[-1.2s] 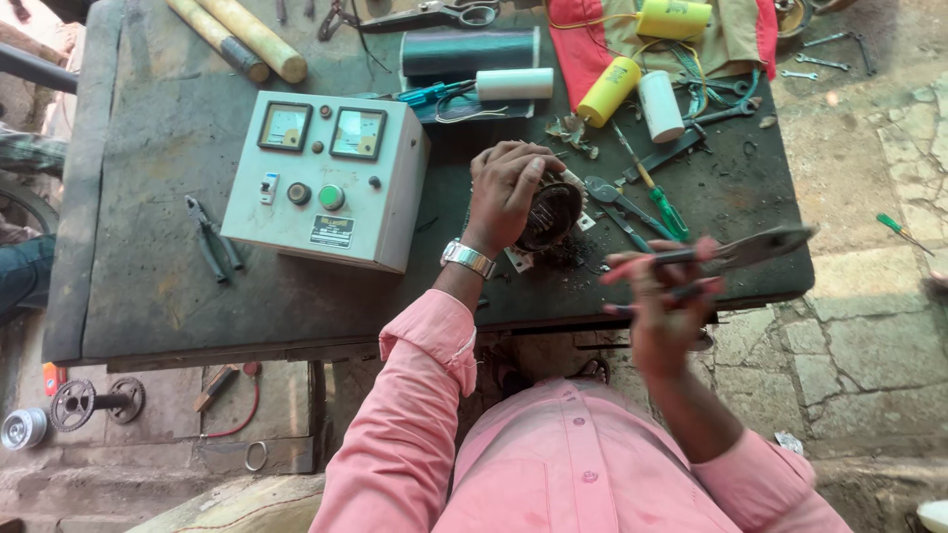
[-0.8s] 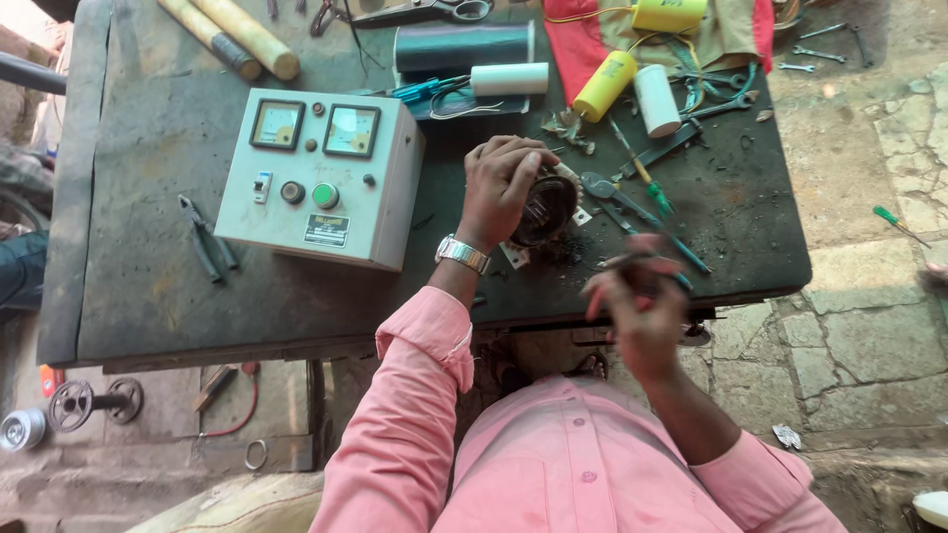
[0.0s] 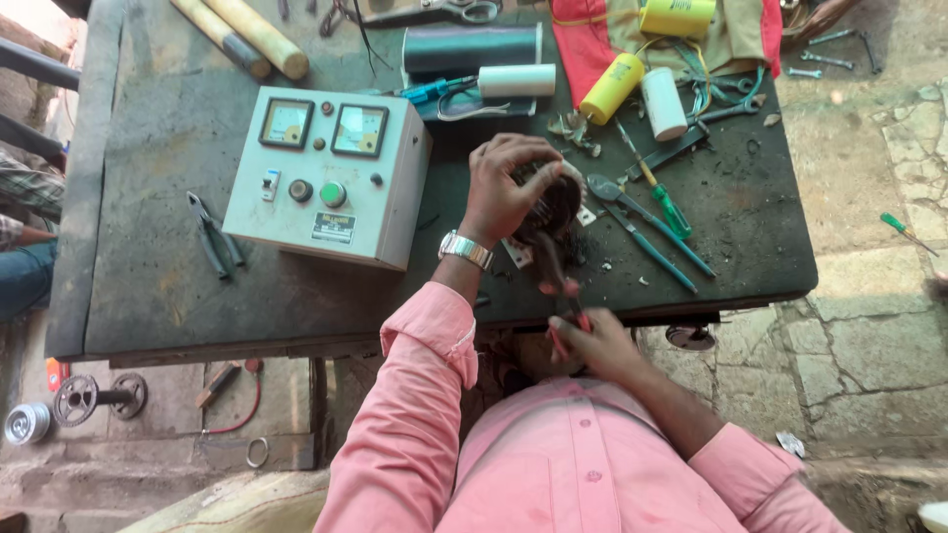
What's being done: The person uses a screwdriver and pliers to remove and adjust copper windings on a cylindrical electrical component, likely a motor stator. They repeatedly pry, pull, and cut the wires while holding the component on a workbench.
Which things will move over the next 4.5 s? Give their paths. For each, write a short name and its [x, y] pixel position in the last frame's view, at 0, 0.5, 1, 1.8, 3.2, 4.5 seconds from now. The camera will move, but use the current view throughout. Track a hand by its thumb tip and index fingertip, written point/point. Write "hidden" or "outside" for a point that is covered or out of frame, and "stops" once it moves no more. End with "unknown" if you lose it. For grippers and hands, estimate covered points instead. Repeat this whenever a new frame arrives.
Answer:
red and black handled pliers: [560, 289] [563, 278] [566, 285] [649, 300] [614, 299] [642, 303]
cylindrical motor stator: [539, 198] [538, 196] [536, 192] [554, 200] [563, 208] [541, 207]
left hand: [560, 171]/[556, 163] [557, 165]/[553, 158] [554, 162]/[550, 154] [560, 165]/[562, 152] [566, 158]/[573, 170] [595, 217]/[585, 199]
right hand: [556, 310]/[558, 330] [560, 301]/[572, 318] [569, 316]/[569, 328] [630, 320]/[627, 290] [568, 305]/[588, 283] [624, 316]/[632, 302]

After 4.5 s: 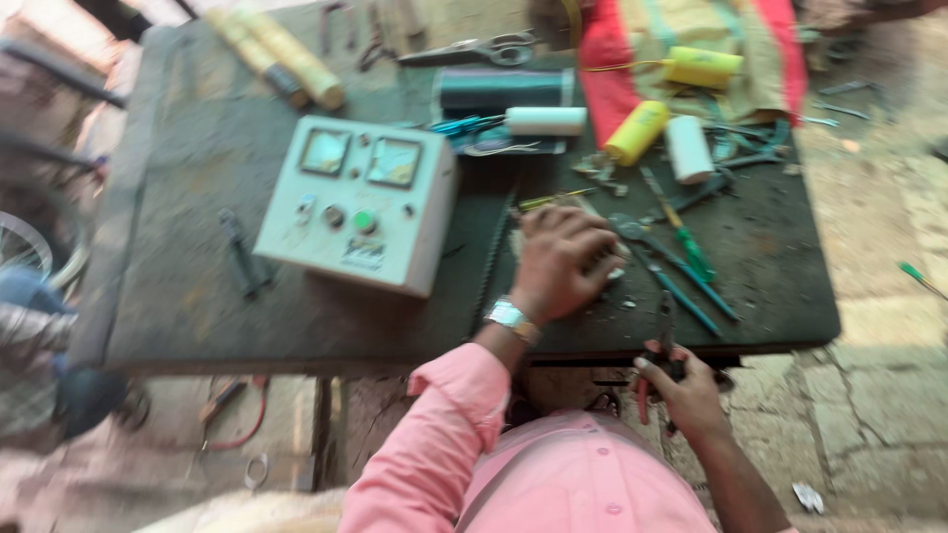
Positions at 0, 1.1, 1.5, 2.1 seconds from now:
red and black handled pliers: [661, 349] [640, 351] stops
left hand: [621, 262]/[611, 245] [620, 278]/[619, 260] stops
right hand: [643, 362]/[651, 347] [628, 364]/[636, 370] [629, 363]/[628, 357] [630, 366]/[629, 355]

